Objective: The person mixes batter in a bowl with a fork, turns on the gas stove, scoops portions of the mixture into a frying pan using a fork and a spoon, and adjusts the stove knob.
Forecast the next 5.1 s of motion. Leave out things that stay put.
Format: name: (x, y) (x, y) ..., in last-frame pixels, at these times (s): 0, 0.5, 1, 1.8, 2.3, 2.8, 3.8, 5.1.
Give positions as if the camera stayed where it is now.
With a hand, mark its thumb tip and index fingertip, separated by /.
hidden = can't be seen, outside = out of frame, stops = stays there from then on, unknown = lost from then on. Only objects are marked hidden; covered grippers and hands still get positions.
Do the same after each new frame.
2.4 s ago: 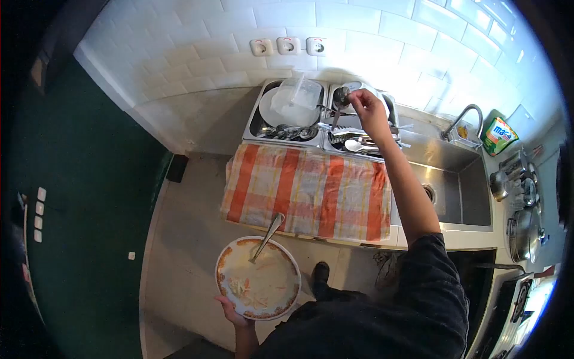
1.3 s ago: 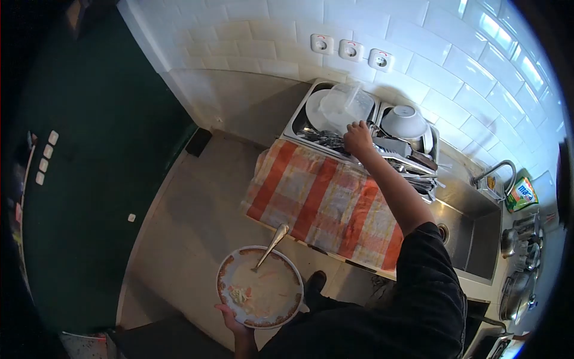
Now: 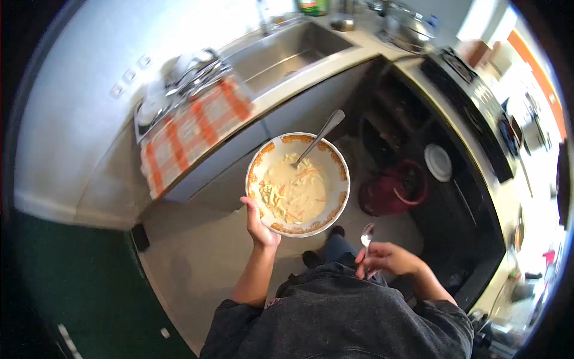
white batter bowl with orange patterned rim: (298, 185) (243, 196) (237, 197) (259, 189) (271, 184) (282, 180) (283, 179) hidden
metal spoon: (367, 246) (299, 279) (264, 311) (279, 209) (303, 195) (295, 191) (299, 190) (328, 212)
metal fork: (317, 139) (275, 181) (264, 188) (278, 185) (291, 182) (301, 180) (303, 183) hidden
left hand: (239, 200)/(260, 180) (203, 171)/(232, 170) (201, 171)/(230, 170) (230, 169)/(255, 166) unknown
right hand: (368, 258)/(361, 256) (290, 309)/(300, 295) (255, 348)/(257, 332) (294, 217)/(294, 216) (317, 201)/(315, 201) (306, 202)/(306, 201) (314, 199)/(313, 198) (339, 219)/(339, 220)

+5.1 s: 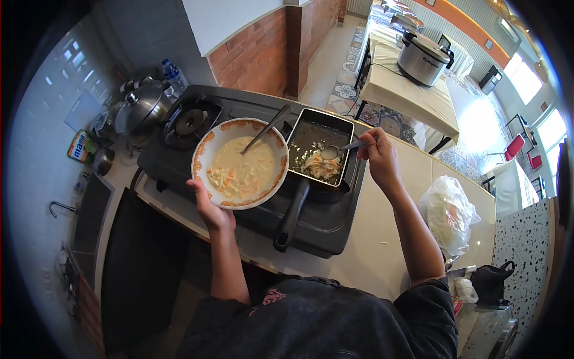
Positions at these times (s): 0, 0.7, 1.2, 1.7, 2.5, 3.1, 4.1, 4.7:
white batter bowl with orange patterned rim: hidden hidden (240, 166) (242, 167) (249, 167) (254, 166) (255, 168) (245, 172)
metal spoon: (345, 148) (346, 155) (346, 154) (350, 149) (302, 162) (313, 144) (307, 152) (342, 155)
metal fork: hidden hidden (267, 132) (271, 134) (279, 134) (286, 135) (286, 138) (273, 139)
right hand: (365, 134)/(363, 140) (366, 144)/(365, 148) (369, 146)/(366, 148) (381, 140)/(373, 143) (332, 137)/(328, 146) (348, 129)/(340, 135) (337, 133)/(332, 141) (372, 142)/(365, 146)

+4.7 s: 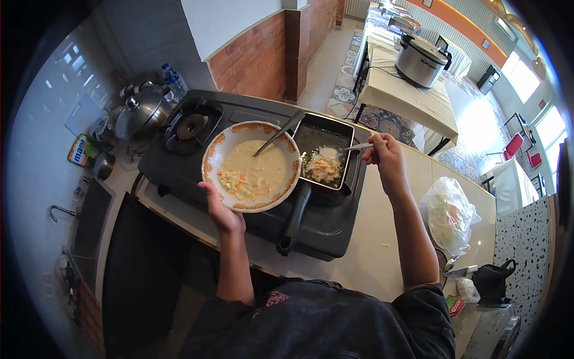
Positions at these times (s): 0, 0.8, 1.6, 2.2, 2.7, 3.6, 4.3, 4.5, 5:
white batter bowl with orange patterned rim: (251, 167) hidden hidden (241, 172) (241, 173) (241, 172) (254, 175) (258, 176) (250, 176)
metal spoon: (346, 149) (344, 159) (349, 151) (346, 155) (344, 161) (345, 146) (306, 163) (309, 157) (339, 163)
metal fork: (278, 134) hidden hidden (268, 138) (268, 138) (268, 140) (285, 143) (290, 144) (279, 144)
right hand: (376, 135)/(369, 140) (363, 148)/(362, 153) (365, 144)/(366, 146) (358, 149)/(360, 149) (357, 154)/(360, 152) (363, 139)/(362, 141) (331, 142)/(328, 149) (340, 137)/(335, 143) (363, 147)/(359, 153)

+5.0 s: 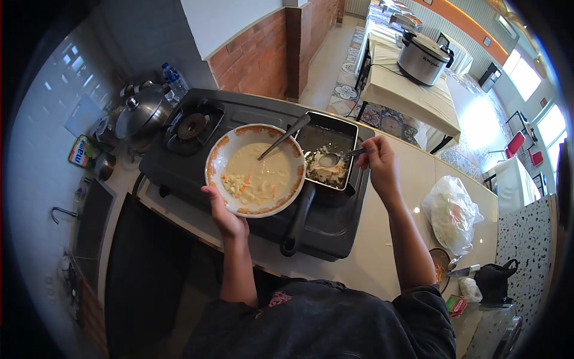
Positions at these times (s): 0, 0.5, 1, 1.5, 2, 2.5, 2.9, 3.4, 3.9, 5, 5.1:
metal spoon: (344, 156) (343, 161) (342, 157) (349, 162) (314, 161) (331, 149) (350, 158) (347, 159) (352, 160) (339, 159) (342, 157)
right hand: (369, 140)/(365, 146) (364, 149)/(363, 153) (361, 149)/(361, 153) (369, 152)/(368, 156) (344, 144)/(342, 151) (369, 134)/(361, 140) (373, 150)/(369, 155) (367, 153)/(365, 156) (371, 157)/(369, 157) (348, 155)/(351, 153) (349, 156)/(351, 154)

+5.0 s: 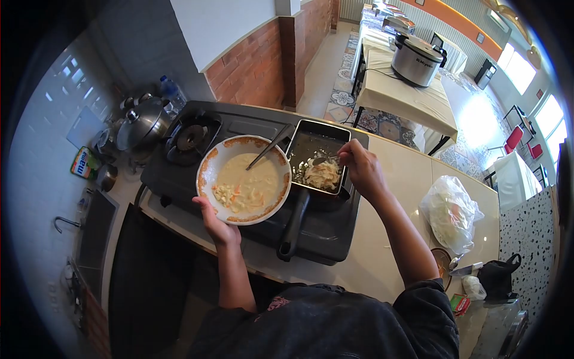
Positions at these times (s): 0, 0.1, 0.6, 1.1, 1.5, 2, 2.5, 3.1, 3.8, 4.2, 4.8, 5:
white batter bowl with orange patterned rim: hidden hidden (245, 183) (339, 232) (388, 258) (384, 261) (377, 258) stops
metal spoon: (335, 159) (338, 157) (360, 142) (424, 232) (410, 266) (393, 264) (387, 259) stops
metal fork: hidden hidden (274, 148) (385, 200) (418, 244) (408, 247) (401, 242) stops
right hand: (343, 155)/(346, 152) (344, 155)/(347, 153) (394, 142)/(386, 143) (474, 222)/(459, 223) (441, 257)/(432, 256) (417, 257)/(415, 257) (409, 250)/(408, 251) (406, 272)/(406, 269) (402, 285)/(402, 283) stops

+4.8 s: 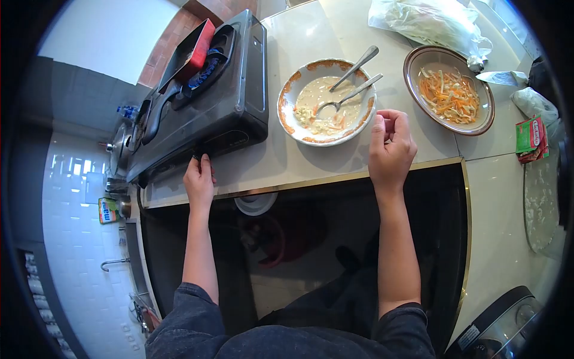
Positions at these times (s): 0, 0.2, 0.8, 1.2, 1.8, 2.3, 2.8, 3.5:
black stove knob: (199, 153) (199, 153) (199, 153) (199, 154) (199, 153) (198, 153) (197, 153) (176, 156)
left hand: (205, 155)/(209, 165) (205, 155)/(209, 165) (206, 155)/(208, 166) (206, 155)/(208, 166) (205, 154)/(207, 166) (205, 154)/(206, 167) (204, 154)/(206, 166) (177, 202)/(180, 207)

